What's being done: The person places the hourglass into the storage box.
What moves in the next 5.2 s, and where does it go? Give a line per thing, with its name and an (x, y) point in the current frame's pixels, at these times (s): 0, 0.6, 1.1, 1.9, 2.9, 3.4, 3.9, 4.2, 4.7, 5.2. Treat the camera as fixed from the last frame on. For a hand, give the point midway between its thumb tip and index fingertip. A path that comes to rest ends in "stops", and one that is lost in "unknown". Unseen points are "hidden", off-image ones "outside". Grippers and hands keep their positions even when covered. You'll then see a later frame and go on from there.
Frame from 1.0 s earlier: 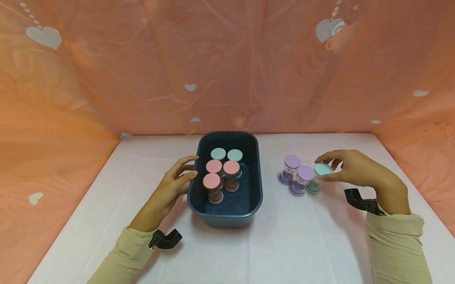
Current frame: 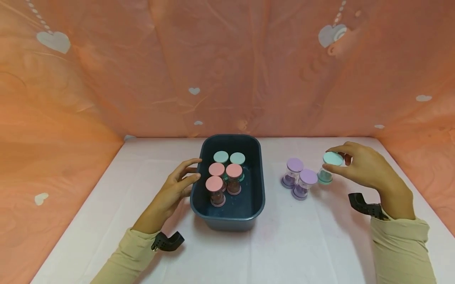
mint green hourglass: (329, 168) (329, 159) (325, 159) (318, 157) (319, 150) (314, 152) (306, 155) (301, 157) (295, 157) (289, 159)
right hand: (323, 162) (325, 155) (323, 154) (315, 153) (318, 148) (314, 148) (305, 152) (301, 153) (294, 154) (288, 155)

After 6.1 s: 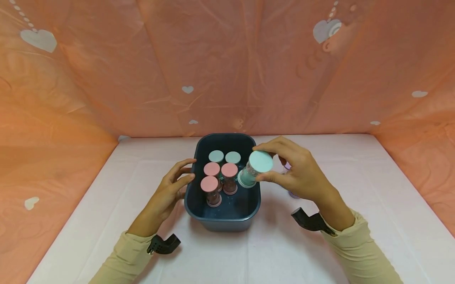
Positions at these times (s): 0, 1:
mint green hourglass: (254, 170) (235, 191)
right hand: (254, 167) (229, 190)

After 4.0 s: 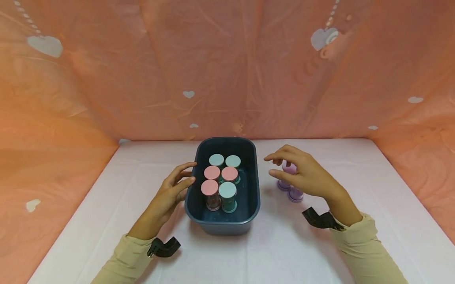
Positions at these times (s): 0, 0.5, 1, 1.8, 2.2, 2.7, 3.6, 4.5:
purple hourglass: (298, 190) (298, 190) (298, 190) (299, 185) (301, 185) (302, 182) (301, 179) (299, 176)
right hand: (265, 167) (292, 168) (300, 181) (299, 182) (300, 181) (302, 179) (300, 177) (298, 175)

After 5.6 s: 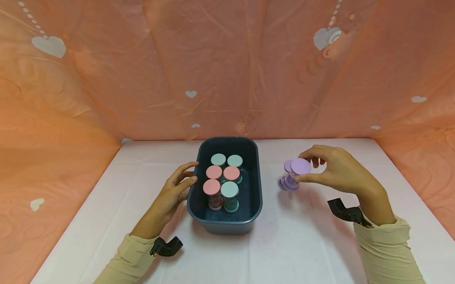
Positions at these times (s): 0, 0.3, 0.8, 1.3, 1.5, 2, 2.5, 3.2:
purple hourglass: (296, 174) (294, 173) (291, 169) (289, 167) (287, 167) (284, 169) (272, 172) (241, 195)
right hand: (295, 173) (293, 171) (291, 166) (289, 164) (287, 164) (284, 164) (271, 169) (240, 194)

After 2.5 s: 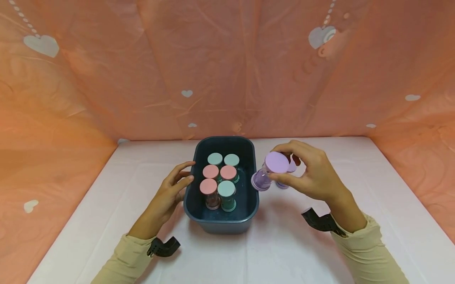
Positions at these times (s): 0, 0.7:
purple hourglass: (269, 171) (237, 195)
right hand: (268, 168) (236, 193)

